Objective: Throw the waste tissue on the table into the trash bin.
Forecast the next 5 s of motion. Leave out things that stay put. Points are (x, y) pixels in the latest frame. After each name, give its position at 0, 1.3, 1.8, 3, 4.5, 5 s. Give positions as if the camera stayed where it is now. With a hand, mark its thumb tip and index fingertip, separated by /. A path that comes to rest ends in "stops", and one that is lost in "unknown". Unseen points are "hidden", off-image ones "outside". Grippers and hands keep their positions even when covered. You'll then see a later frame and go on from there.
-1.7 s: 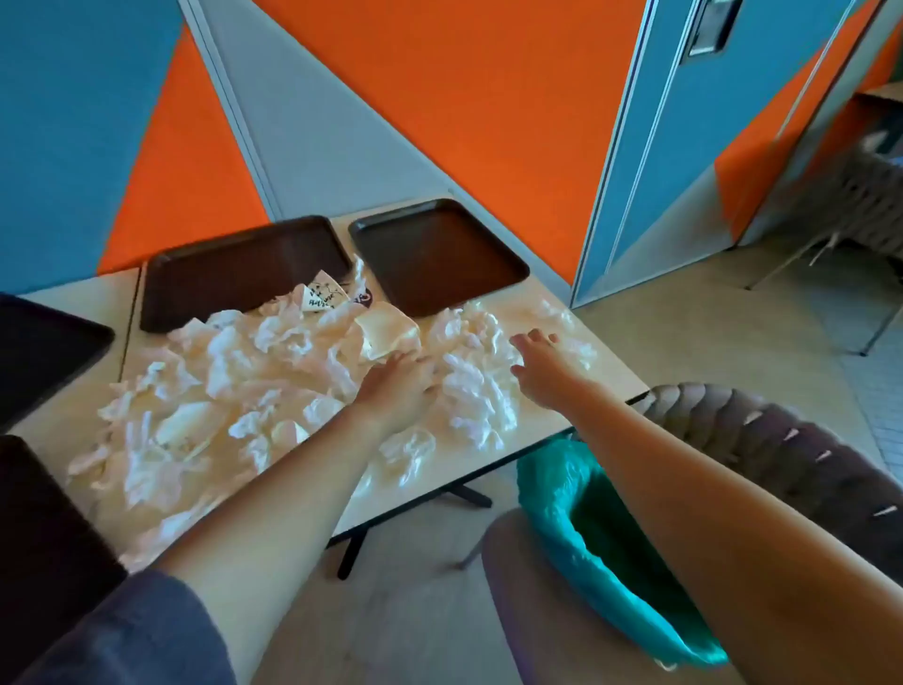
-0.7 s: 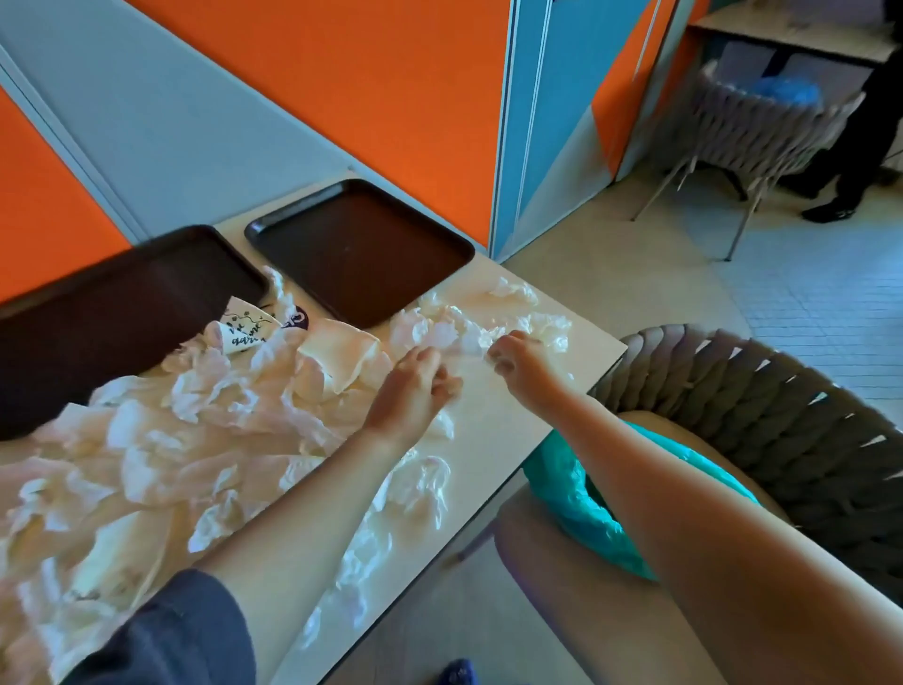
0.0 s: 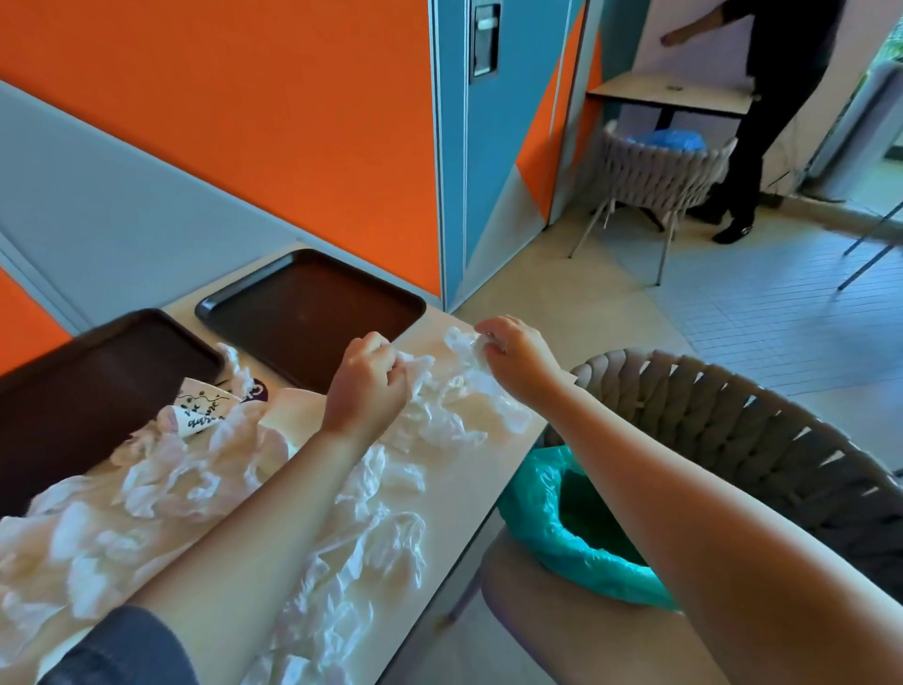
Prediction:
crumpled white tissue: (406, 367) (631, 491) hidden hidden hidden hidden
crumpled white tissue: (477, 347) (664, 506) hidden hidden hidden hidden
crumpled white tissue: (506, 371) (506, 371) (506, 371) (507, 363) (632, 479) hidden
crumpled white tissue: (508, 412) (508, 412) (508, 412) (508, 396) (667, 511) hidden
left hand: (390, 363)/(388, 381) (613, 484)/(618, 478) (595, 473)/(599, 458) (482, 373)/(507, 352) (633, 502)/(634, 487) (599, 470)/(593, 456)
right hand: (495, 337)/(479, 325) (660, 504)/(656, 503) (656, 472)/(642, 459) (517, 407)/(506, 400) (675, 512)/(659, 500) (629, 472)/(611, 466)

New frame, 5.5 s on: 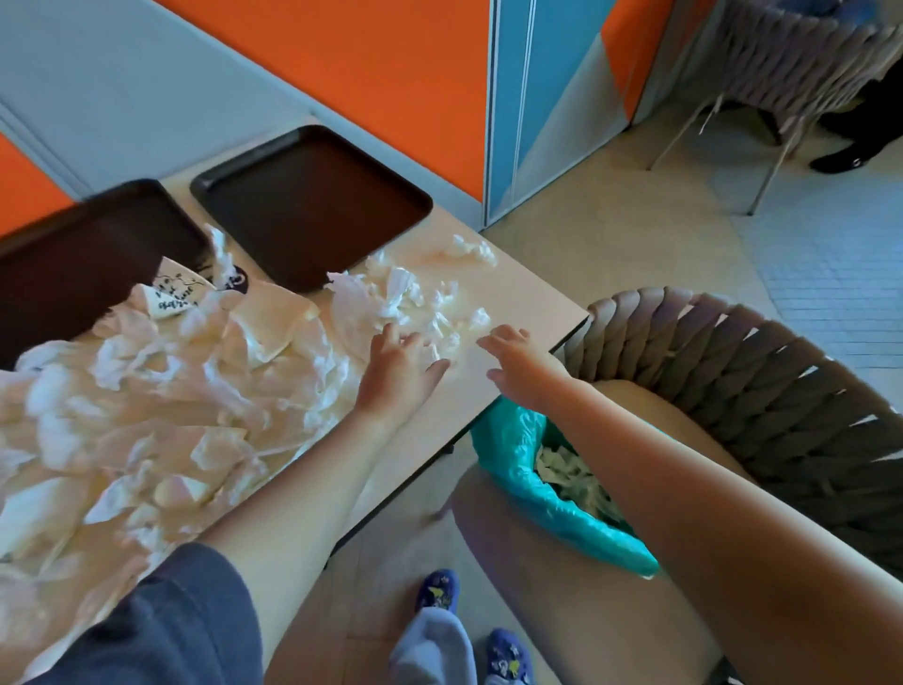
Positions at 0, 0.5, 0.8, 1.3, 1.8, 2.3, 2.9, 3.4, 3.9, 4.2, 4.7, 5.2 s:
crumpled white tissue: (443, 336) (427, 355) (425, 364) (505, 409) (597, 461) hidden hidden hidden hidden hidden hidden hidden
small white tissue wad: (478, 319) (466, 332) (459, 340) (521, 375) (625, 468) hidden hidden hidden hidden hidden hidden hidden
small white tissue scrap: (446, 294) (446, 294) (446, 294) (446, 294) (446, 294) (446, 294) (450, 299) (453, 303) (464, 340) (498, 375) hidden hidden
small twisted white tissue: (473, 250) (473, 250) (473, 250) (473, 250) (473, 250) (473, 250) (473, 250) (473, 250) (488, 296) (539, 364) (637, 493) hidden
left hand: (448, 360)/(428, 341) (431, 361)/(419, 352) (418, 373)/(421, 366) unknown
right hand: (492, 367)/(479, 335) (464, 349)/(423, 332) (477, 346)/(462, 350) (547, 389)/(531, 394) (637, 470)/(621, 461) (631, 423)/(615, 408) (512, 304)/(503, 274) (488, 274)/(456, 253) (512, 307)/(493, 309) (554, 377)/(537, 362) (660, 475)/(634, 438) (615, 425)/(586, 398)

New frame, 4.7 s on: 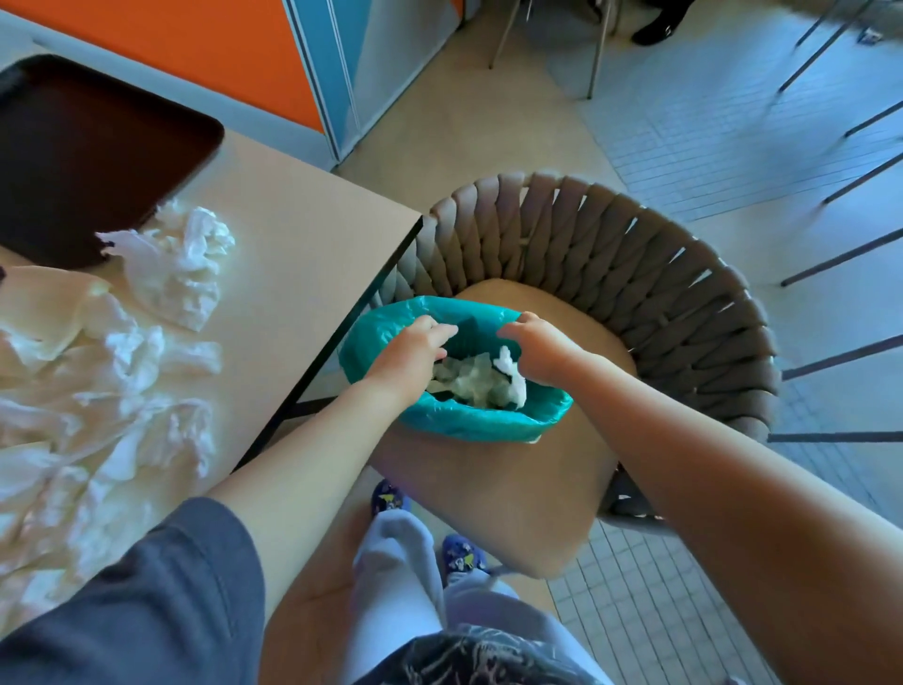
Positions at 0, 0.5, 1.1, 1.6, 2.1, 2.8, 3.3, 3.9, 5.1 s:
crumpled white tissue: (158, 275) (158, 275) (158, 275) (159, 280) (178, 250) (294, 275) (413, 320) (461, 353) hidden
crumpled white tissue: (205, 234) (205, 234) (205, 234) (211, 267) (241, 228) (381, 278) (499, 326) (516, 382) hidden
left hand: (447, 343)/(459, 328) (382, 326)/(384, 306) (196, 296)/(167, 284) (171, 295)/(168, 300) (129, 233)/(143, 229) (283, 286)/(297, 255) (442, 309)/(429, 320) (466, 381)/(462, 371) (277, 291)/(294, 278)
right hand: (520, 352)/(494, 326) (466, 317)/(437, 299) (245, 262)/(218, 212) (205, 273)/(213, 267) (260, 218)/(244, 219) (387, 274)/(377, 277) (486, 323)/(497, 332) (529, 381)/(523, 376) (343, 299)/(343, 265)

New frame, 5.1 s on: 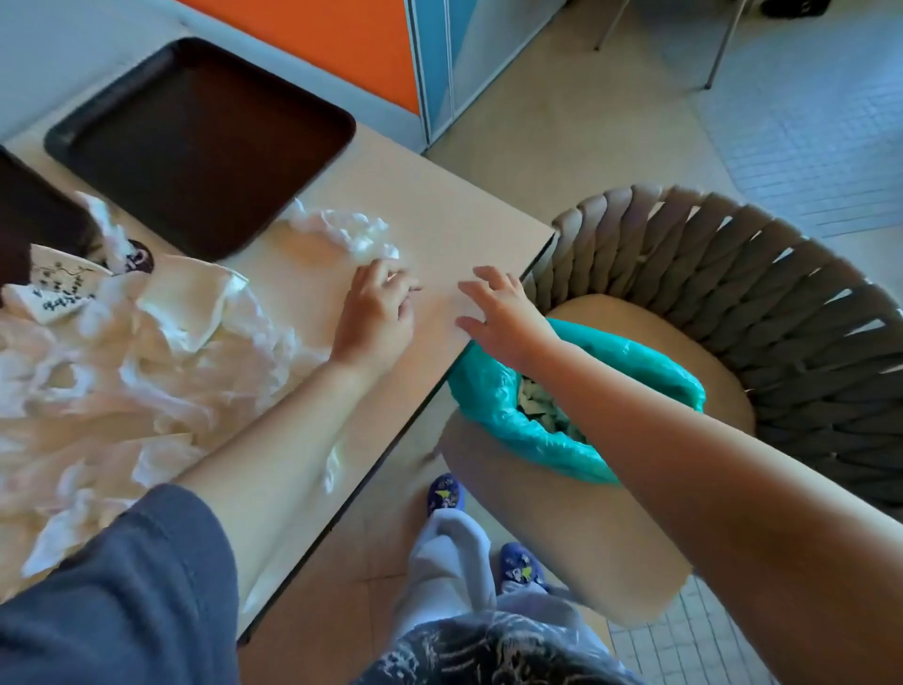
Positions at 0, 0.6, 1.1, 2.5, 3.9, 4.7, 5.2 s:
twisted white tissue: (339, 226) (330, 222) (389, 264) hidden hidden hidden hidden
small white tissue piece: hidden (364, 266) (431, 277) hidden hidden hidden hidden
crumpled white tissue: (261, 339) (261, 339) (261, 339) (261, 339) (257, 326) (461, 304) (569, 382)
small folded white tissue: (313, 357) (313, 357) (313, 357) (313, 357) (343, 364) (530, 361) (613, 381)
left hand: (396, 301)/(413, 288) (351, 233)/(339, 209) (377, 271)/(378, 267) (489, 378)/(487, 351) (263, 367)/(259, 372) (447, 329)/(462, 320) (562, 367)/(565, 376)
right hand: (460, 314)/(461, 277) (363, 302)/(358, 283) (462, 281)/(434, 272) (524, 344)/(511, 318) (363, 364)/(349, 332) (546, 338)/(533, 336) (622, 400)/(606, 388)

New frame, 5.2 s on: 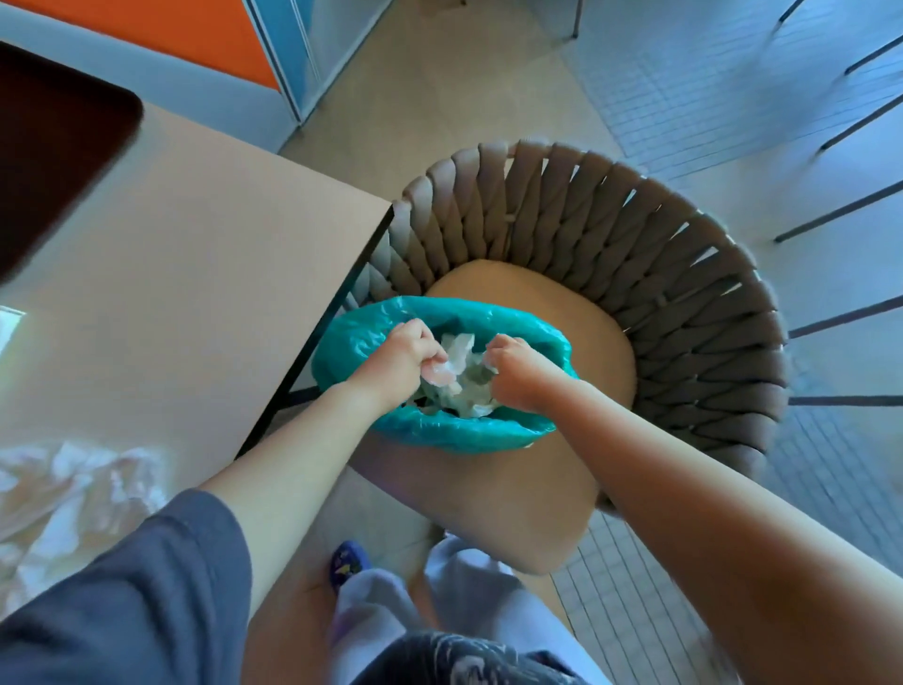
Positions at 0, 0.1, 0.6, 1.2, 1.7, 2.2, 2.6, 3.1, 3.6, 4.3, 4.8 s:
crumpled white tissue: (442, 371) (447, 387) (459, 411) hidden hidden hidden hidden hidden hidden hidden hidden
long crumpled white tissue: (63, 501) (63, 501) (63, 501) (63, 501) (63, 501) (74, 499) (104, 466) (120, 352) (304, 364) (396, 394) (436, 347)
crumpled white tissue: (134, 480) (134, 480) (134, 480) (134, 480) (134, 480) (209, 483) (239, 447) (267, 386) (353, 350) (497, 369) (494, 376)
left hand: (434, 357)/(441, 365) (429, 375)/(449, 374) (415, 370)/(433, 353) (181, 420)/(215, 396) (76, 506)/(70, 453) (89, 510)/(83, 513) (74, 459)/(103, 455) (95, 301)/(115, 293) (317, 298)/(312, 303) (415, 357)/(405, 358) (427, 355)/(433, 341)
right hand: (499, 378)/(486, 368) (505, 394)/(482, 379) (484, 373)/(461, 355) (266, 391)/(259, 372) (133, 521)/(117, 478) (217, 482)/(214, 477) (237, 446)/(238, 442) (273, 382)/(281, 380) (362, 339)/(368, 337) (509, 329)/(502, 330) (516, 366)/(508, 363)

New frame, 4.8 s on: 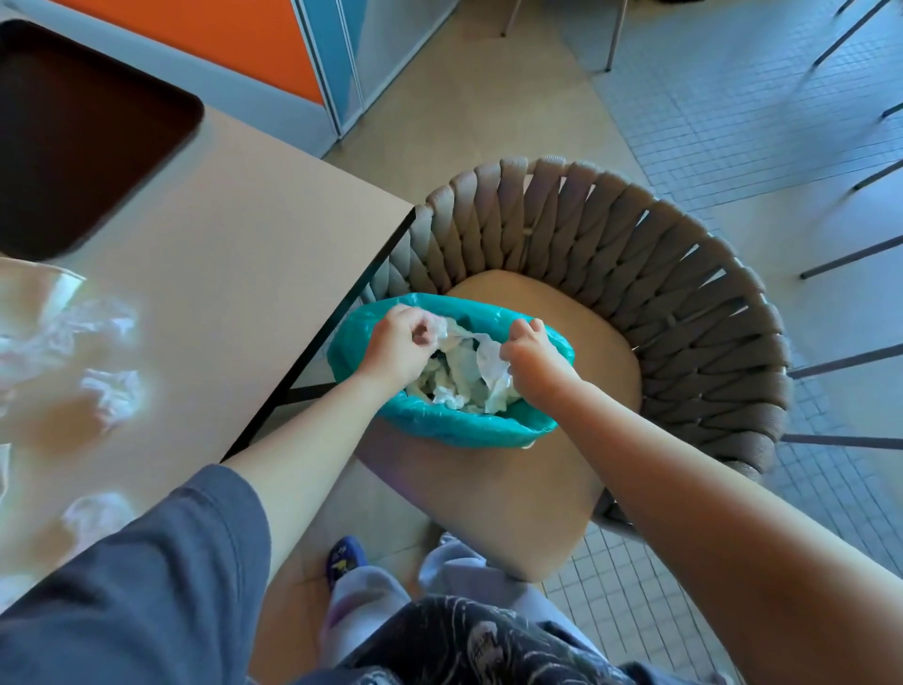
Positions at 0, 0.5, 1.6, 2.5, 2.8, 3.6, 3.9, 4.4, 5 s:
crumpled white tissue: (494, 370) (479, 390) hidden hidden hidden hidden hidden hidden hidden
crumpled white tissue: (99, 520) (99, 520) (99, 520) (161, 476) (251, 411) (444, 358) (446, 367) hidden hidden
small white tissue wad: (113, 394) (113, 394) hidden (248, 395) (314, 372) (488, 366) (485, 375) hidden hidden
left hand: (431, 342)/(438, 330) (406, 363)/(422, 342) (101, 545)/(99, 480) (136, 470)/(158, 463) (225, 409)/(243, 400) (424, 349)/(440, 346) (410, 351)/(423, 337) (283, 340)/(275, 338) outside
right hand: (515, 362)/(508, 359) (496, 370)/(482, 350) (138, 406)/(84, 380) (251, 389)/(241, 384) (326, 371)/(295, 328) (503, 374)/(477, 330) (493, 365)/(463, 330) (362, 307)/(335, 287) (133, 345)/(114, 320)

